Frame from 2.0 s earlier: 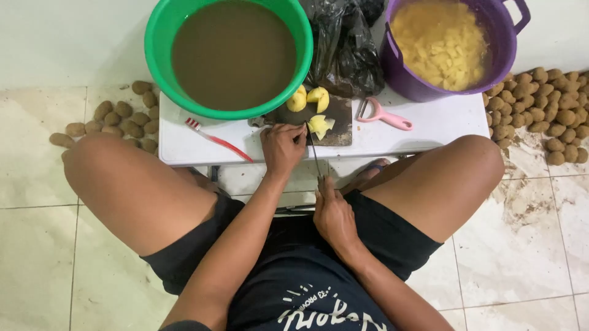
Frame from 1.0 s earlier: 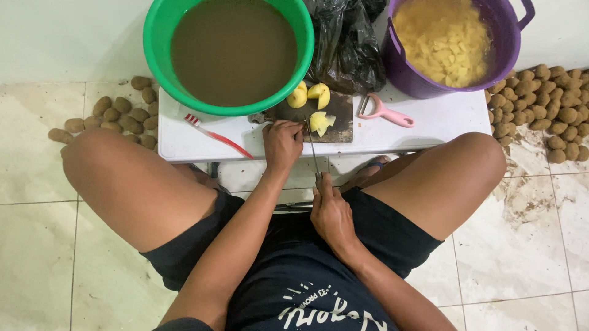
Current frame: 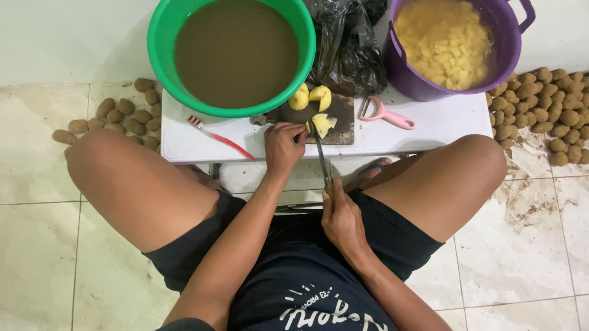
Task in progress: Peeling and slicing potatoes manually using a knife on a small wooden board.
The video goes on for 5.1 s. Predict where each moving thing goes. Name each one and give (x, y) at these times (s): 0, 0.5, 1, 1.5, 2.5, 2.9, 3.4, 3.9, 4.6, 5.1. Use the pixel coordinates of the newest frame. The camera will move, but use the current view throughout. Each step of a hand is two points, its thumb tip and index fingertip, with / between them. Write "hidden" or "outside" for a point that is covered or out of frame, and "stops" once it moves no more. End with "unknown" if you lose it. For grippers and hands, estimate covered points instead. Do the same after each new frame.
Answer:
right hand: (327, 195)/(336, 174) (320, 195)/(329, 175) (317, 188)/(327, 168) (327, 197)/(333, 175) stops

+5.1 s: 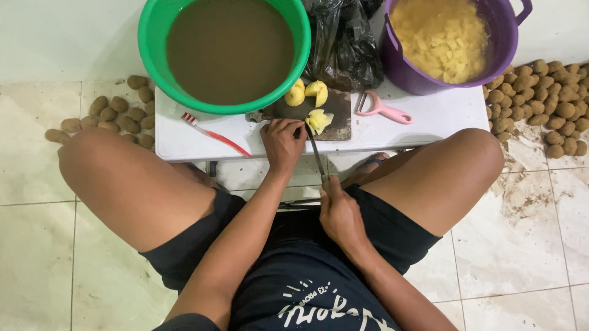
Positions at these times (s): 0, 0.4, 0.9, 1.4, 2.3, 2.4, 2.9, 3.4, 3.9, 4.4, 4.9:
kitchen knife: (319, 164) (333, 158) (351, 150) (321, 159) (335, 153) (335, 153) (334, 156) (333, 155) (332, 156) (330, 152) (330, 151)
peeled potato wedge: (321, 96) (321, 96) (321, 96) (321, 96) (326, 95) (325, 94) (327, 93) (327, 96) (300, 115) (306, 119) (311, 123)
left hand: (303, 127)/(304, 125) (307, 121)/(304, 111) (315, 118)/(302, 102) (291, 122)/(292, 112) (325, 105)/(325, 95) (325, 103)/(323, 91) (323, 104)/(323, 91) (322, 108)/(325, 98) (296, 125)/(293, 121) (301, 123)/(306, 111) (309, 129)/(310, 119)
right hand: (322, 195)/(330, 175) (341, 189)/(345, 164) (361, 182)/(364, 162) (327, 183)/(334, 165) (338, 178)/(346, 161) (338, 179)/(344, 162) stops

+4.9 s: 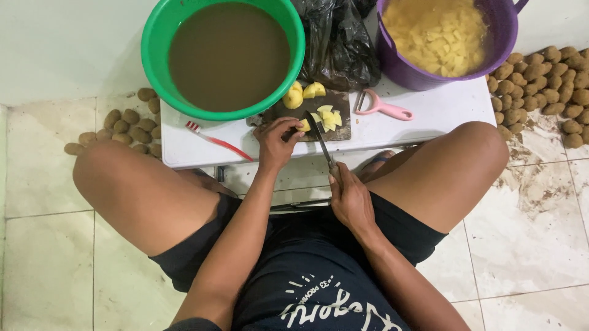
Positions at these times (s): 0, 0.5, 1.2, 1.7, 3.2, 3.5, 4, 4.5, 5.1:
kitchen knife: (325, 152) (324, 151) (323, 150) (324, 151) (320, 151) (317, 150) (316, 150) (313, 148) (316, 155)
left hand: (303, 131)/(303, 121) (296, 128)/(291, 115) (294, 122)/(294, 116) (297, 120)/(295, 116) (302, 122)/(304, 119) stops
right hand: (332, 177)/(337, 160) (330, 177)/(337, 161) (330, 176)/(334, 161) (330, 176)/(335, 160) (326, 180)/(333, 162) (322, 179)/(330, 162) (321, 179)/(330, 160) (314, 170)/(321, 153) (320, 186)/(331, 170)

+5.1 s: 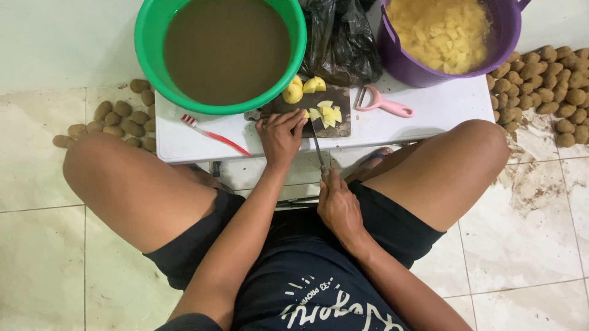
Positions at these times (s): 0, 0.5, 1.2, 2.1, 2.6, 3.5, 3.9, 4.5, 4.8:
left hand: (306, 119)/(306, 112) (307, 123)/(311, 116) (315, 129)/(309, 106) (300, 121)/(305, 115) stops
right hand: (323, 184)/(334, 168) (325, 185)/(333, 164) (326, 185)/(334, 163) (322, 178)/(328, 157) (321, 179)/(327, 157) (317, 178)/(324, 159) (324, 194)/(332, 173) (325, 186)/(333, 164) (324, 186)/(330, 165)

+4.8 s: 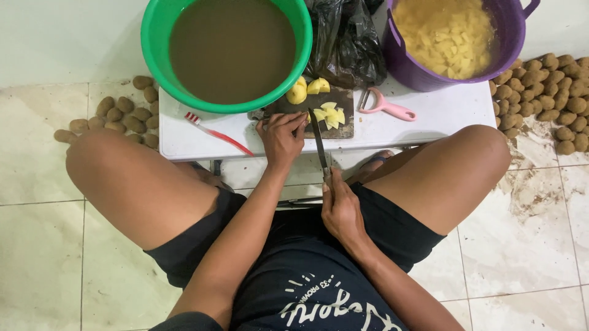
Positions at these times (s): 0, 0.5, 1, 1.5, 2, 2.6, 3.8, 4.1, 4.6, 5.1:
right hand: (326, 186)/(333, 165) (321, 179)/(327, 158) (324, 189)/(330, 166) (325, 186)/(333, 164) (325, 184)/(331, 163) (319, 182)/(326, 160) (326, 179)/(332, 159) (325, 181)/(332, 159) (315, 178)/(324, 157) (328, 192)/(335, 172)

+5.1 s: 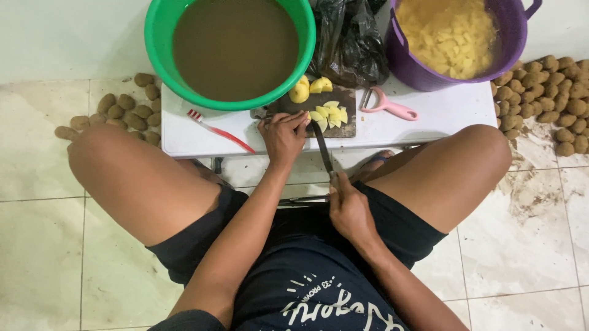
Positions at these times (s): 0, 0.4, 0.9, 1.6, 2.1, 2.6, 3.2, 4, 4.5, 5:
kitchen knife: (327, 160) (332, 156) (324, 152) (320, 155) (324, 154) (319, 151) (322, 159) (321, 155) (316, 152) (322, 157)
right hand: (330, 191)/(337, 171) (335, 185)/(343, 165) (328, 183)/(335, 163) (322, 187)/(330, 167) (326, 188)/(335, 165) (320, 182)/(329, 162) (324, 193)/(333, 173) (324, 187)/(332, 167) (316, 182)/(324, 162) (325, 189)/(333, 168)

